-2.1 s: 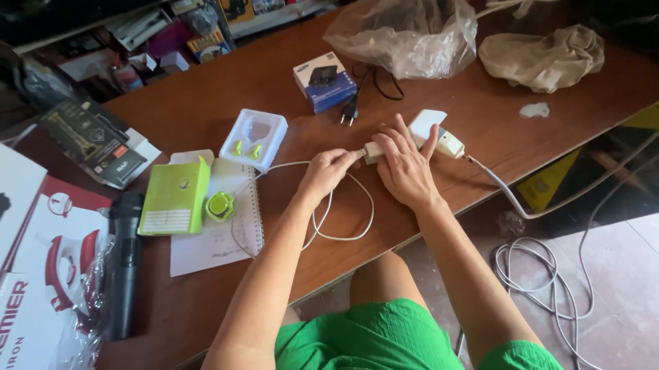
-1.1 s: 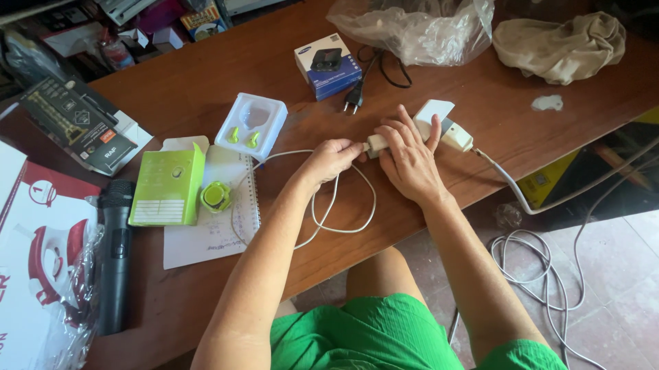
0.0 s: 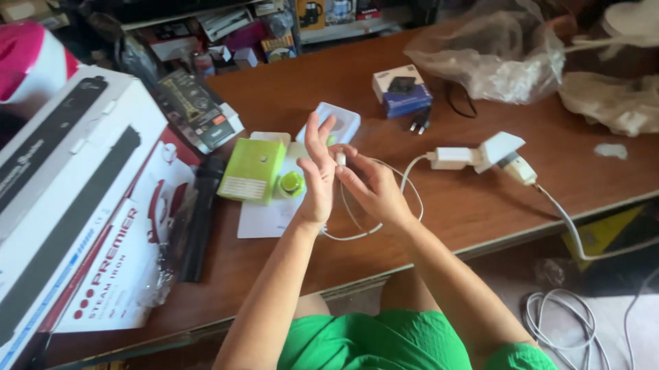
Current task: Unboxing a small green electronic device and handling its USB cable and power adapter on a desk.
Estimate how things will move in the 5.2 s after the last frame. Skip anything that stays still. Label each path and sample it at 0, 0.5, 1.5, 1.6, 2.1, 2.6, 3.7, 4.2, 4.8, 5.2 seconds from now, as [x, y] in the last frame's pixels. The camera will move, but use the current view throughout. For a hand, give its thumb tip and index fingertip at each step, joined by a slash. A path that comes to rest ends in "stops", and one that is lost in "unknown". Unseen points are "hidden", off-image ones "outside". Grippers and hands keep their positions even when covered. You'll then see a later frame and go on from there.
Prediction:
round green earbud charging case: [291, 183] [296, 188] [296, 141] [299, 141] [297, 139] [290, 142] [284, 150] [283, 148] [287, 138] [282, 137]
white USB cable: [355, 236] [354, 238] [345, 208] [347, 209] [339, 205] [333, 218] [343, 213] stops
left hand: [294, 163]/[311, 113] [293, 168]/[284, 151] [298, 147]/[287, 127] [293, 141]/[288, 123] [286, 135]/[292, 127] [280, 136]/[279, 124] [271, 131]/[283, 128] [268, 132]/[285, 130] [273, 131]/[282, 124] [268, 130]/[273, 137]
right hand: [336, 176]/[335, 157] [337, 143]/[342, 145] [315, 127]/[316, 127] [311, 136]/[312, 137] [309, 129]/[307, 135] [314, 132]/[311, 130] [310, 142]/[306, 150] [296, 147]/[296, 161] [303, 139]/[301, 152] [300, 143]/[299, 155]

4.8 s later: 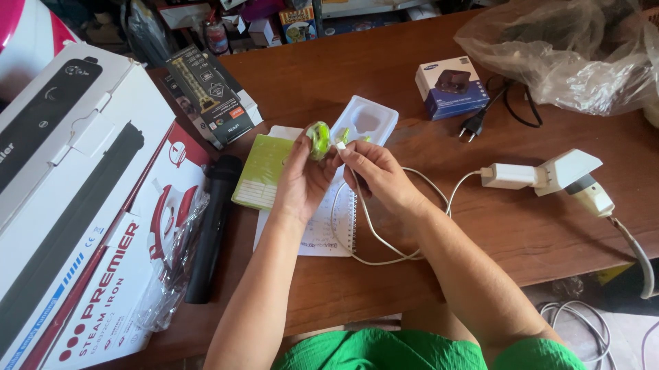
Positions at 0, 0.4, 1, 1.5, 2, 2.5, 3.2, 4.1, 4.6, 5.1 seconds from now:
round green earbud charging case: [318, 140] [314, 140] [311, 146] [319, 146] [316, 152] [316, 153] [314, 151] [318, 139] [321, 139] [347, 116]
white USB cable: [386, 244] [387, 242] [388, 243] [385, 244] [380, 260] [380, 260] [378, 260] [387, 241] stops
left hand: [306, 136]/[315, 126] [301, 135]/[305, 143] [286, 135]/[317, 130] [313, 135]/[315, 141] [308, 136]/[315, 145] [315, 139]/[311, 138] [313, 143]/[309, 142] [315, 138]/[314, 128] [321, 142]/[318, 131] [352, 161]/[347, 139]
right hand: [344, 151]/[340, 166] [341, 156]/[337, 170] [337, 166]/[339, 179] [354, 141]/[347, 154] [329, 182]/[334, 197] [331, 180]/[336, 194] [326, 178]/[325, 192] [337, 159]/[334, 164] [337, 158]/[333, 163] [350, 141]/[343, 144]

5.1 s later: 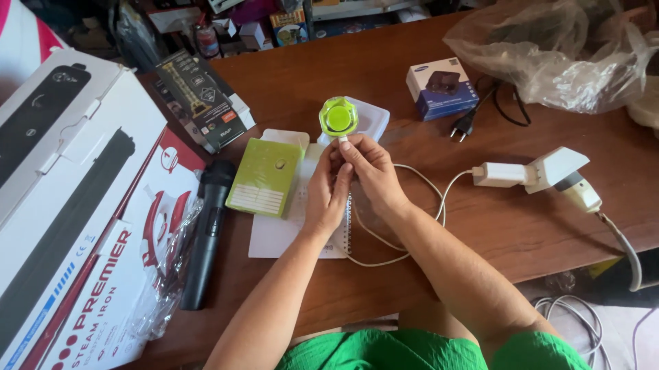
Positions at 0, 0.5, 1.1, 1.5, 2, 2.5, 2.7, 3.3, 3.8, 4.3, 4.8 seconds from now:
round green earbud charging case: [338, 117] [339, 118] [362, 124] [357, 132] [353, 133] [328, 121] [328, 121] [329, 121] stops
left hand: [344, 162]/[339, 140] [344, 159]/[350, 160] [354, 163]/[356, 160] [351, 161]/[355, 162] [349, 161]/[352, 165] [330, 152]/[339, 157] stops
right hand: [342, 142]/[335, 145] [342, 144]/[338, 146] [378, 119]/[367, 115] [366, 123]/[357, 130] [359, 129]/[356, 136] [365, 127]/[353, 117] stops

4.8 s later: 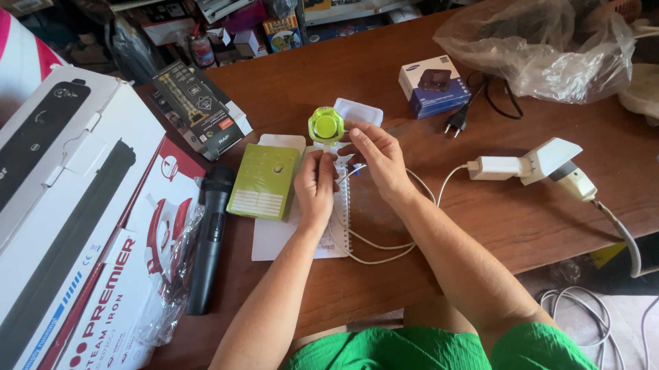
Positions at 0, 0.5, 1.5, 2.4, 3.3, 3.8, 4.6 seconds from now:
round green earbud charging case: [325, 125] [337, 128] [332, 125] [342, 130] [346, 126] [389, 157] [403, 193]
white USB cable: [381, 248] [381, 251] [374, 255] [368, 257] [372, 257] [390, 254] [407, 268]
white USB power adapter: [496, 168] [496, 168] [496, 168] [496, 168] [496, 168] [496, 168] [482, 176]
left hand: [327, 155]/[336, 160] [343, 157]/[345, 159] [326, 152]/[342, 165] [326, 151]/[339, 166] [338, 160]/[344, 163] [362, 183]/[362, 191] [446, 182]/[445, 168]
right hand: [351, 130]/[341, 123] [354, 128]/[345, 126] [354, 130]/[345, 124] [355, 131]/[349, 106] [360, 127]/[357, 104] [417, 141]/[432, 105] [482, 187]/[482, 155]

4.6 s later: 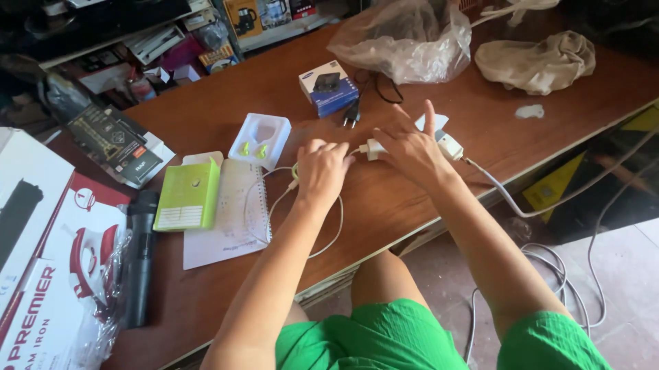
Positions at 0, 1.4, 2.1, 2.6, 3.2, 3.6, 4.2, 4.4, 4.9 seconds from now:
round green earbud charging case: [297, 171] [297, 171] [297, 171] [301, 171] [257, 144] [229, 141] [234, 141] stops
white USB cable: [331, 243] [335, 245] [311, 239] [299, 245] stops
white angular multi-plug adapter: [435, 123] [423, 139] stops
green earbud: [262, 151] [262, 151] [262, 151] [262, 151] [262, 151] [262, 151] [271, 152] [257, 126] [243, 131]
left hand: [350, 160]/[347, 149] [367, 158]/[368, 151] [271, 174]/[270, 168] [281, 187]/[278, 180] [253, 172]/[261, 171] [236, 165]/[240, 159] [240, 163]/[244, 158] stops
right hand: [383, 159]/[375, 131] [422, 158]/[430, 114] [348, 207]/[349, 175] [305, 190]/[304, 153] [274, 169]/[274, 123] [266, 148]/[259, 138] [273, 151]/[273, 145] [262, 127]/[262, 119] [248, 139]/[250, 123]

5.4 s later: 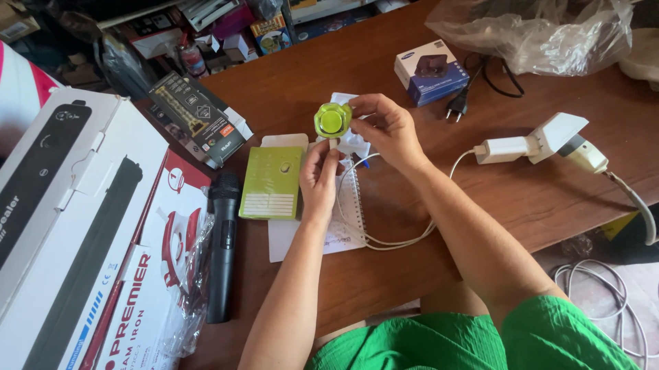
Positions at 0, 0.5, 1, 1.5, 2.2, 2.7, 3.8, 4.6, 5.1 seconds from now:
round green earbud charging case: [332, 120] [335, 123] [332, 121] [325, 124] [327, 131] [332, 132] [325, 139] [318, 141] [327, 145]
green earbud: [346, 111] [351, 111] [344, 121] [327, 138] [287, 143] [310, 135] [311, 136] hidden hidden
left hand: [334, 149]/[335, 141] [338, 149]/[339, 142] [339, 150]/[338, 141] [323, 148]/[318, 134] [282, 141]/[280, 139] [308, 145]/[302, 136] [306, 147]/[302, 131] [302, 147]/[296, 132] [312, 147]/[308, 133]
right hand: [350, 124]/[351, 101] [349, 119]/[350, 102] [346, 118]/[341, 107] [324, 140]/[320, 124] [332, 141]/[340, 96] [333, 142]/[332, 113] [330, 143]/[326, 118] [341, 145]/[334, 140] [348, 144]/[343, 134]

